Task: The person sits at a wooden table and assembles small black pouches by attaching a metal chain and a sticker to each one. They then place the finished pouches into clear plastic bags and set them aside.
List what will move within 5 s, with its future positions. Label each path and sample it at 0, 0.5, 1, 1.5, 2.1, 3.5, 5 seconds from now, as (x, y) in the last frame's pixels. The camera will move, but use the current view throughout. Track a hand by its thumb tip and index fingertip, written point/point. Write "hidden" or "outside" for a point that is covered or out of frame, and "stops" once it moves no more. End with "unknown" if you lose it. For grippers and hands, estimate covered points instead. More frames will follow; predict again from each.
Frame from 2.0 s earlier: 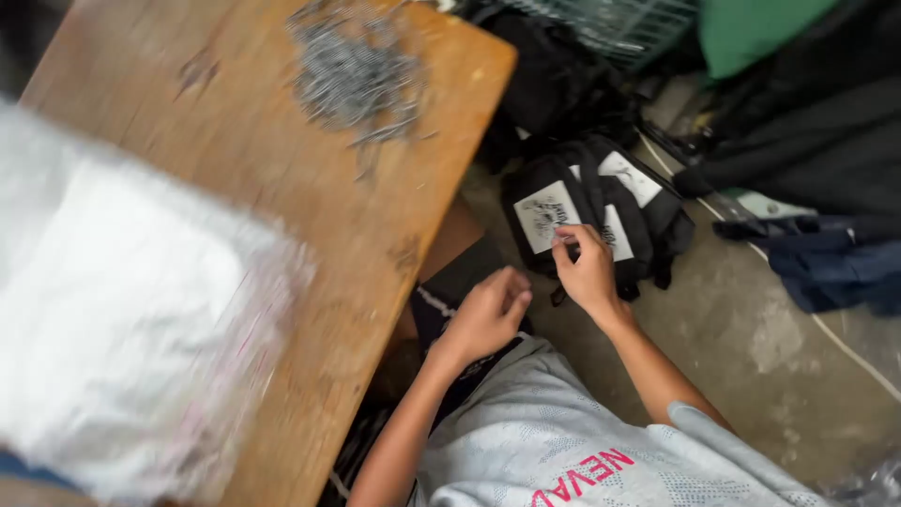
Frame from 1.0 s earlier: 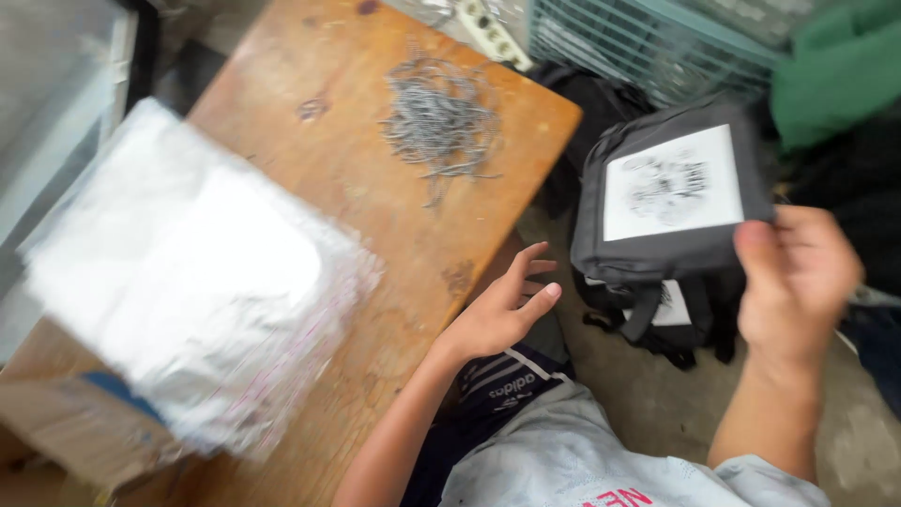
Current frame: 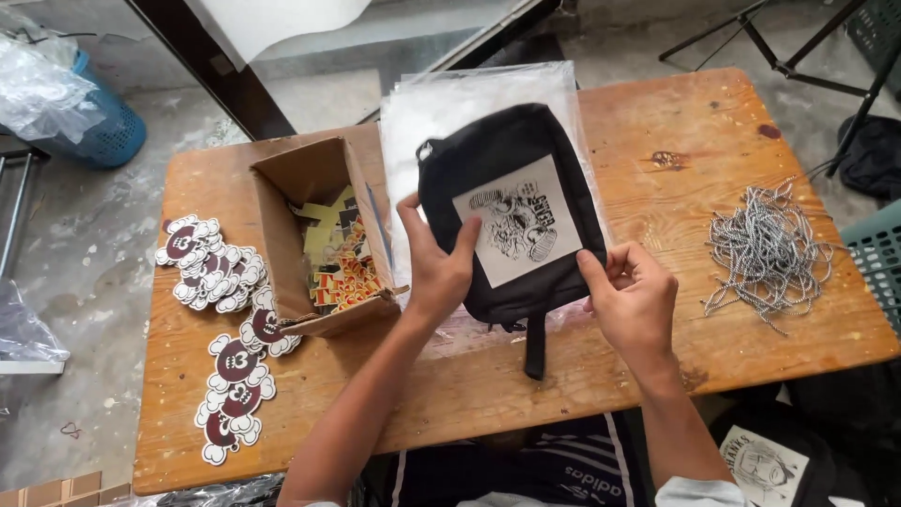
skull and crossbones tag: (235, 362) (235, 362) (235, 362) (235, 362) (235, 362) (114, 449) (504, 257)
black-and-white tag string: hidden hidden hidden hidden hidden outside (533, 237)
left hand: (479, 219)/(444, 190) (561, 357)/(568, 313) (603, 397)/(608, 369) (448, 409)/(463, 391) outside outside/(263, 506) (507, 260)/(492, 272)
right hand: (582, 254)/(596, 277) (734, 264)/(733, 262) (713, 246)/(721, 249) (832, 181)/(839, 180) (275, 421)/(278, 390) (79, 442)/(105, 433) (542, 242)/(538, 248)

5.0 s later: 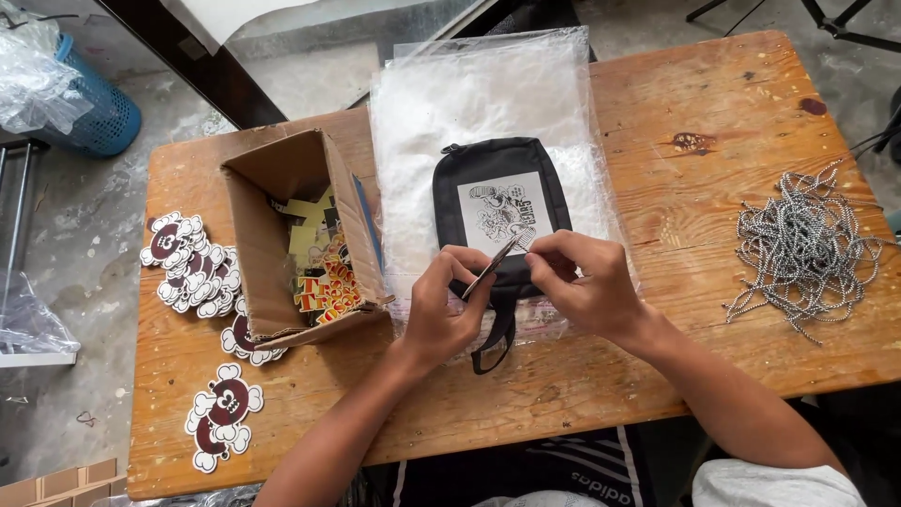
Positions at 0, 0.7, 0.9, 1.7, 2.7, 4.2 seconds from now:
skull and crossbones tag: (487, 269) (498, 270) (496, 272) (501, 268) (576, 302) (559, 336)
black-and-white tag string: (520, 246) (523, 243) (524, 245) (528, 252) (578, 285) (523, 300)
left hand: (491, 272)/(473, 287) (489, 279)/(476, 295) (481, 274)/(472, 290) (475, 274)/(470, 292) (460, 310)/(501, 300) (509, 306)/(509, 315)
right hand: (529, 252)/(525, 258) (529, 257)/(519, 232) (532, 263)/(514, 255) (536, 258)/(516, 239) (588, 277)/(584, 280) (515, 306)/(519, 307)

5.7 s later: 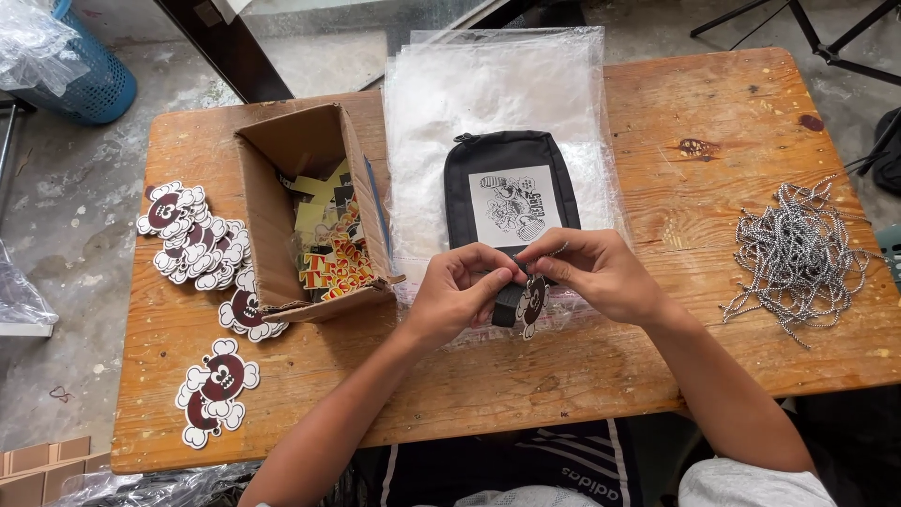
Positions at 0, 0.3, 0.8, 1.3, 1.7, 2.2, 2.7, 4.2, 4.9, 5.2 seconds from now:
skull and crossbones tag: (532, 301) (533, 300) (531, 302) (533, 303) (530, 305) (530, 310) hidden (530, 309) (528, 324) (533, 317)
right hand: (534, 264)/(516, 260) (540, 241)/(517, 240) (523, 253)/(534, 240) (523, 254)/(527, 244) (523, 260)/(516, 256) (519, 276)/(514, 270) (523, 271)/(523, 276) (520, 273)/(517, 260) (517, 273)/(519, 283) (517, 280)/(514, 285)

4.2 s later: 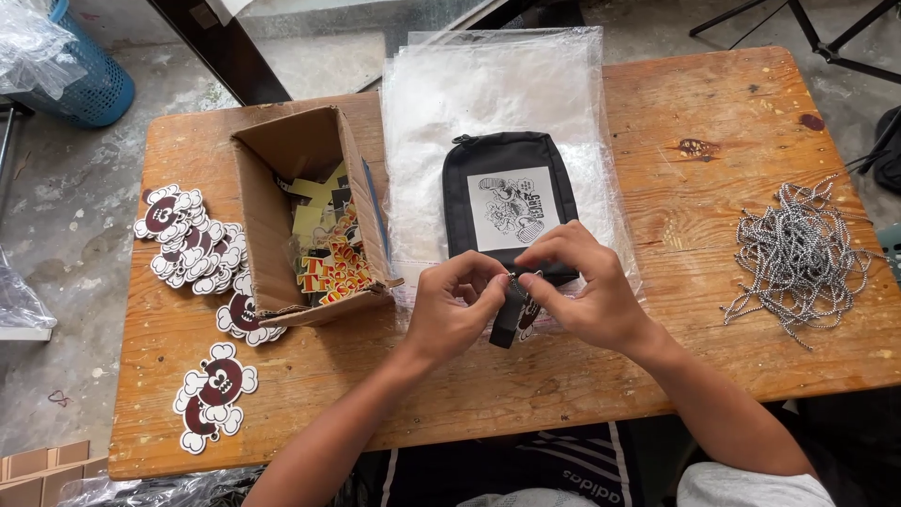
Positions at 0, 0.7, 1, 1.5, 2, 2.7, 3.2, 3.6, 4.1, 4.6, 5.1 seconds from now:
black pouch with white printed patch: (510, 204) (510, 204) (510, 204) (510, 204) (510, 204) (510, 204) (510, 204) (524, 212) (604, 258) (637, 326) (679, 348)
skull and crossbones tag: (529, 313) (529, 328) (533, 321) (530, 318) (529, 312) (550, 301) (523, 232) (527, 234) (595, 274) (636, 344) (683, 365)
black-and-white tag string: (515, 276) (513, 285) (512, 287) (513, 279) (516, 274) (512, 291) (514, 272) (531, 274) (623, 337) (669, 392) (731, 426)
left hand: (506, 278)/(510, 277) (508, 281)/(508, 280) (509, 286)/(511, 288) (511, 277)/(514, 278) (511, 277)/(517, 272) (502, 291)/(502, 289) (476, 264)/(453, 229) (474, 249)/(446, 225) (583, 293)/(558, 302) (482, 287)/(490, 255) (475, 266)/(478, 263)
right hand: (519, 277)/(516, 263) (517, 277)/(518, 286) (516, 284)/(513, 288) (516, 278)/(515, 279) (524, 267)/(520, 269) (546, 285)/(539, 280) (511, 205)/(511, 166) (549, 239)/(596, 221) (634, 320)/(649, 274) (666, 375)/(682, 352) (728, 399)/(738, 369)

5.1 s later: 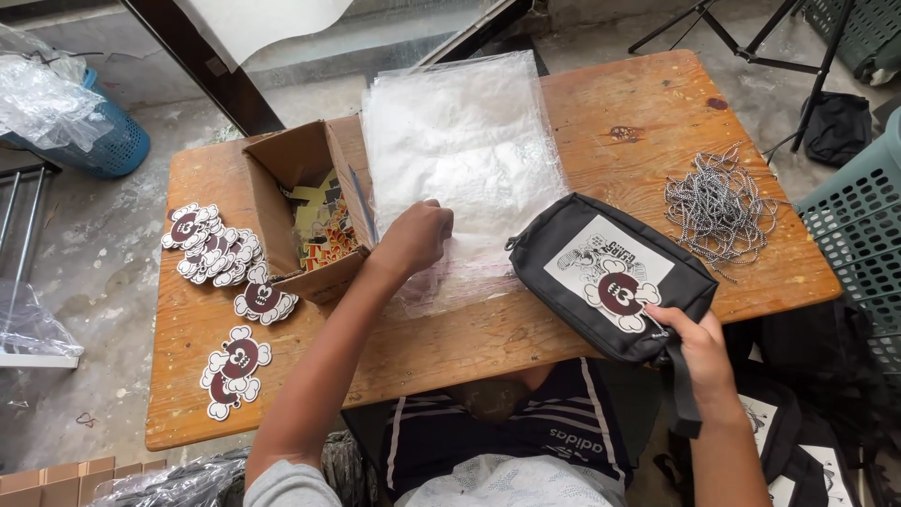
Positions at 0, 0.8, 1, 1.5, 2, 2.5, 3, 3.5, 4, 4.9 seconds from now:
black pouch with white printed patch: (612, 276) (592, 274) (567, 250) (517, 197) (509, 170) stops
skull and crossbones tag: (621, 293) (585, 280) (559, 254) (517, 202) (499, 166) (499, 173) (498, 183) stops
black-and-white tag string: (655, 325) (618, 311) (588, 284) hidden hidden hidden hidden hidden hidden hidden
clear plastic bag: (465, 176) (484, 181) (482, 179) (483, 176) (477, 174) (474, 177) (462, 178) stops
left hand: (446, 236)/(448, 234) (514, 251)/(516, 249) (519, 249)/(517, 246) (530, 252)/(531, 250) (508, 294)/(496, 257) (425, 292)/(429, 279) (496, 257)/(489, 220) (493, 257)/(480, 212) (384, 299)/(357, 264) (375, 308)/(351, 275)
right hand: (647, 302)/(656, 282) (612, 290)/(620, 264) (583, 266)/(589, 241) (537, 222)/(535, 204) (519, 193)/(531, 187) (528, 228)/(541, 217) (519, 223)/(529, 188) (492, 225)/(506, 183) (301, 198)/(298, 192) (314, 192)/(315, 192)

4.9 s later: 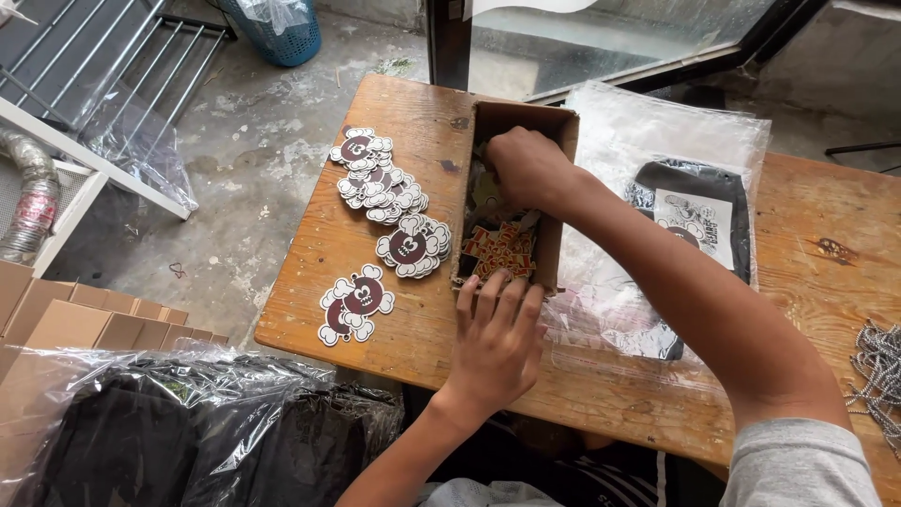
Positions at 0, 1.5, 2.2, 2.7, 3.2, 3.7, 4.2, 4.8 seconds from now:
clear plastic bag: (657, 223) (691, 237) (688, 239) (691, 239) (688, 247) (700, 251) (694, 238) (682, 235)
left hand: (539, 329)/(540, 290) (703, 329)/(719, 320) (677, 338)/(685, 333) (687, 334)/(689, 333) (602, 367)/(615, 334) (580, 340)/(595, 340) (592, 324)/(610, 317) (598, 275)/(600, 282)
right hand: (509, 181)/(511, 182) (675, 262)/(687, 239) (635, 258)/(699, 250) (659, 299)/(709, 263) (751, 430)/(757, 417) (785, 389)/(772, 382) (798, 379)/(788, 372) (818, 313)/(801, 326)

